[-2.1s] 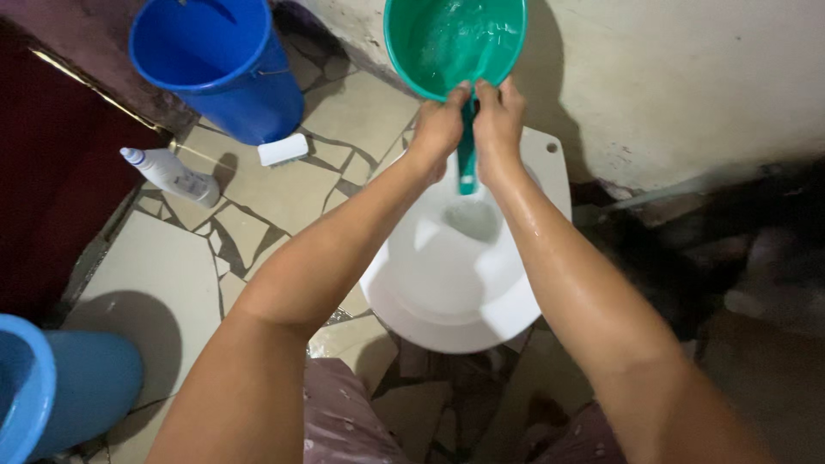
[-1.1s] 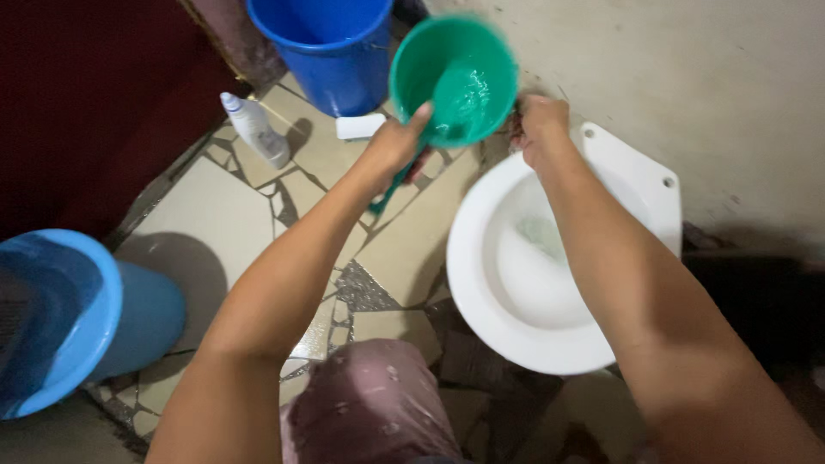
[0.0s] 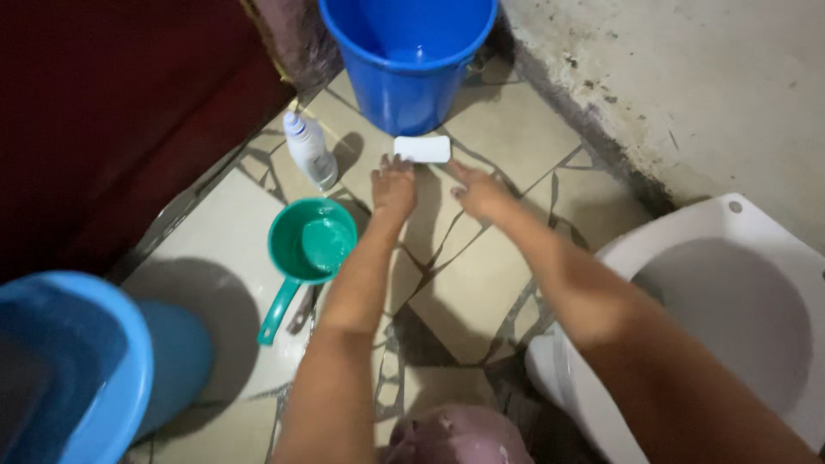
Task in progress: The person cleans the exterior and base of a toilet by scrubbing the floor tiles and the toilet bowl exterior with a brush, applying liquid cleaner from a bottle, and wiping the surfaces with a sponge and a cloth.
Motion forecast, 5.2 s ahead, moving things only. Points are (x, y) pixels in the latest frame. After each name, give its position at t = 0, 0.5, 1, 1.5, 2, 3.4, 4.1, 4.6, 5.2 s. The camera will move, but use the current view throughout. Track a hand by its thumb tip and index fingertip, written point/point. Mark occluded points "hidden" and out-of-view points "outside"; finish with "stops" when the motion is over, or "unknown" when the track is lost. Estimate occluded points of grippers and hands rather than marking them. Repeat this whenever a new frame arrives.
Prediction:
white scrub brush with blue bristles: (423, 150) (442, 164) (461, 166) (556, 157) (740, 224) (630, 289) (626, 248) (564, 273) (701, 213)
white cleaner bottle with blue ring: (311, 151) (311, 151) (311, 151) (344, 139) (558, 164) (547, 227) (535, 212) (544, 214) (512, 198)
left hand: (405, 185)/(401, 167) (418, 164)/(416, 158) (358, 144)/(315, 138) (358, 151)/(331, 131) (548, 184)/(561, 131) (533, 258)/(582, 213) (526, 241)/(542, 185) (528, 240)/(549, 191) (510, 221)/(522, 160)
right hand: (453, 191)/(449, 156) (480, 206)/(481, 168) (449, 176)/(451, 149) (568, 129)/(538, 127) (753, 199)/(721, 196) (584, 273)/(590, 244) (608, 264)/(632, 239) (546, 282)/(559, 251) (626, 218)/(655, 202)

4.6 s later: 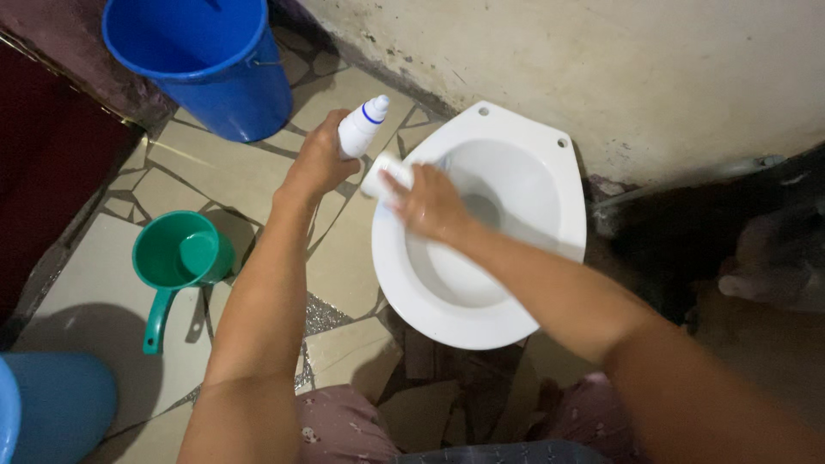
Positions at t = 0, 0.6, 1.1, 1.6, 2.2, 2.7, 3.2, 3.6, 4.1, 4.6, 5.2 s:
white scrub brush with blue bristles: (389, 179) (484, 97) (453, 111) (428, 131) (541, 111) (433, 117) (383, 256) (433, 285) (391, 216) (393, 183) (413, 181)
white cleaner bottle with blue ring: (356, 137) (324, 132) (291, 123) (307, 130) (315, 131) (330, 143) (295, 219) (307, 249) (327, 206) (296, 196) (301, 193)
left hand: (356, 164)/(352, 116) (337, 154)/(316, 96) (301, 123)/(287, 112) (324, 122)/(308, 112) (338, 130)/(319, 123) (350, 162)/(331, 131) (299, 249)/(304, 201) (309, 277)/(319, 242) (318, 239)/(319, 203) (301, 225)/(296, 181) (308, 223)/(303, 178)
right hand: (403, 202)/(407, 173) (453, 128)/(470, 108) (450, 138)/(459, 115) (455, 135)/(456, 110) (537, 128)/(536, 100) (432, 136)/(426, 107) (400, 275)/(373, 252) (443, 312)/(414, 295) (395, 233)/(380, 203) (393, 200)/(375, 172) (413, 194)/(418, 161)

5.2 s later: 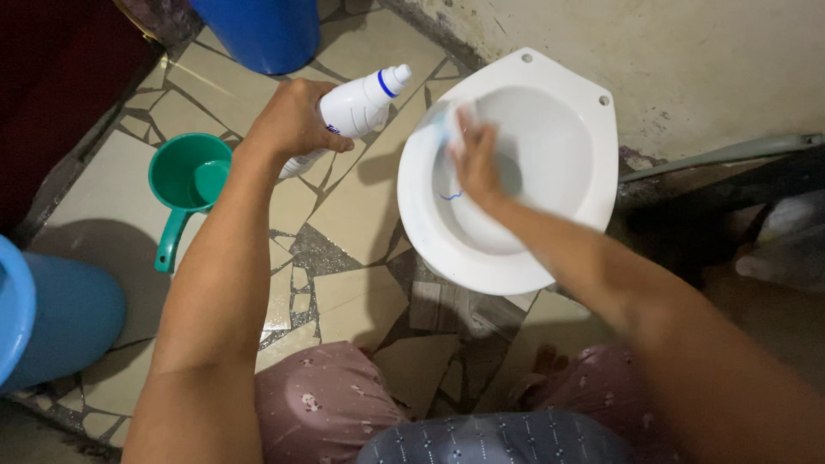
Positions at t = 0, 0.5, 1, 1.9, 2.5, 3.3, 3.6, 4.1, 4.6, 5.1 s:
white scrub brush with blue bristles: (451, 129) (449, 150) (472, 196) (476, 174) (496, 118) (511, 245) (571, 219) (620, 207) (545, 272) (549, 223)
white cleaner bottle with blue ring: (344, 117) (344, 119) (348, 120) (356, 125) (355, 121) (374, 125) (428, 162) (479, 216) (463, 187) (393, 128)
left hand: (345, 151)/(346, 104) (345, 154)/(343, 107) (350, 156)/(349, 111) (356, 158)/(355, 112) (355, 157)/(350, 109) (370, 157)/(376, 109) (406, 188)/(420, 145) (463, 240)/(483, 210) (446, 217)/(472, 180) (393, 164)/(392, 116)
right hand: (450, 144)/(460, 109) (440, 152)/(448, 133) (469, 185)/(471, 185) (478, 196)/(484, 170) (505, 101)/(492, 111) (524, 252)/(516, 242) (568, 242)/(552, 220) (614, 234)/(604, 206) (559, 266)/(555, 253) (539, 216)/(548, 212)

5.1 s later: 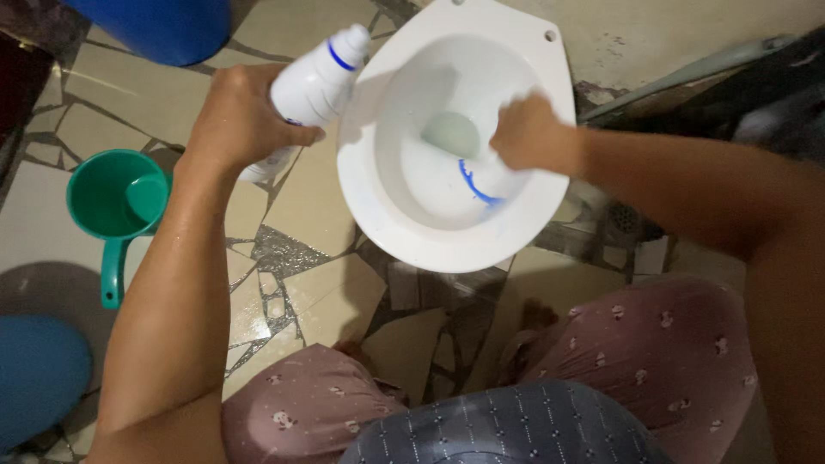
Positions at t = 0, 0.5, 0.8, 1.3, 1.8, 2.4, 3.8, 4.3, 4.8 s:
white scrub brush with blue bristles: (503, 173) (496, 197) (516, 189) (490, 173) (456, 201) (366, 220) (336, 155) (377, 39) (373, 30)
white cleaner bottle with blue ring: (304, 101) (261, 91) (261, 95) (253, 102) (263, 98) (262, 95) (231, 102) stops
left hand: (314, 143)/(300, 87) (282, 126)/(254, 74) (282, 130)/(255, 79) (276, 136)/(249, 87) (284, 133)/(259, 83) (282, 125)/(254, 79) (259, 131)/(226, 91) (257, 128)/(224, 87) (261, 119)/(228, 92)
right hand: (491, 167)/(501, 160) (486, 190)/(499, 181) (502, 186)/(505, 173) (507, 165)/(505, 163) (465, 204)/(459, 195) (401, 244)/(357, 232) (349, 156)/(343, 152) (369, 51)/(381, 23) (376, 29)/(385, 16)

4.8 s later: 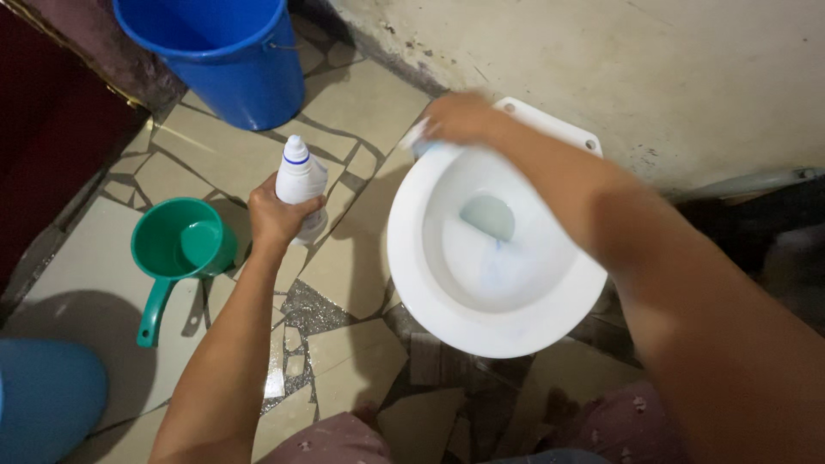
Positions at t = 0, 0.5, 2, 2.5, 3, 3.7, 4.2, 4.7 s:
white scrub brush with blue bristles: (423, 137) (471, 87) (580, 164) (590, 244) (592, 305) (459, 363) (427, 389) (376, 368)
white cleaner bottle with blue ring: (302, 188) (309, 187) (342, 176) (347, 174) (342, 176) (259, 208) (313, 229) (262, 214)
left hand: (322, 200)/(299, 177) (328, 201)/(306, 177) (360, 192)/(344, 166) (362, 191)/(347, 165) (361, 193)/(345, 169) (283, 224)/(259, 198) (326, 255)/(308, 213) (283, 227)/(250, 193)
right hand: (425, 137)/(433, 127) (472, 90)/(493, 94) (580, 152)/(575, 173) (594, 224)/(575, 239) (599, 283)/(584, 296) (495, 355)/(454, 373) (473, 345)/(446, 358) (412, 358)/(413, 343)

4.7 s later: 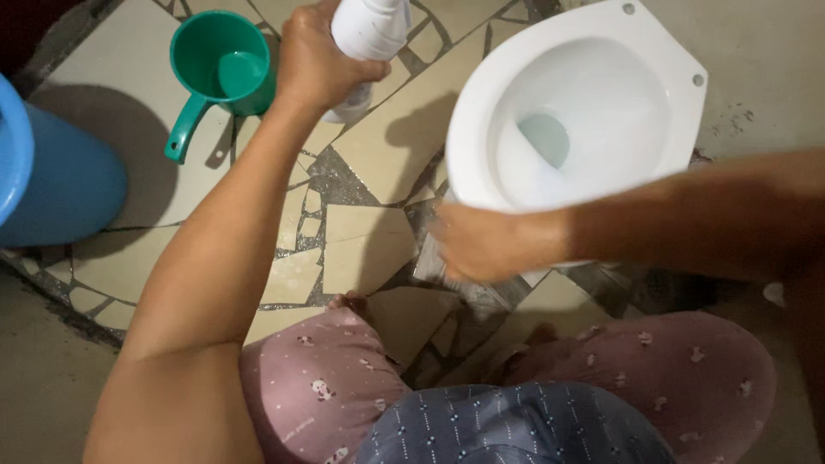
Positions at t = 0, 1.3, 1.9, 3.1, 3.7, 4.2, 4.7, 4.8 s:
white scrub brush with blue bristles: (434, 254) (492, 30) outside outside (467, 58) (554, 79) (517, 123) (530, 91)
white cleaner bottle with blue ring: (365, 45) (380, 27) (399, 39) (387, 40) (379, 35) (380, 39) stops
left hand: (385, 70)/(359, 12) (397, 60)/(376, 11) (414, 74)/(398, 27) (398, 73)/(382, 27) (395, 68)/(375, 22) (393, 69)/(374, 28) stops
right hand: (476, 254)/(480, 241) (504, 54)/(504, 29) (600, 24)/(630, 6) (549, 6)/(563, 2) (477, 76)/(485, 51) (563, 76)/(602, 47) (526, 107)/(520, 112) (533, 84)/(530, 97)

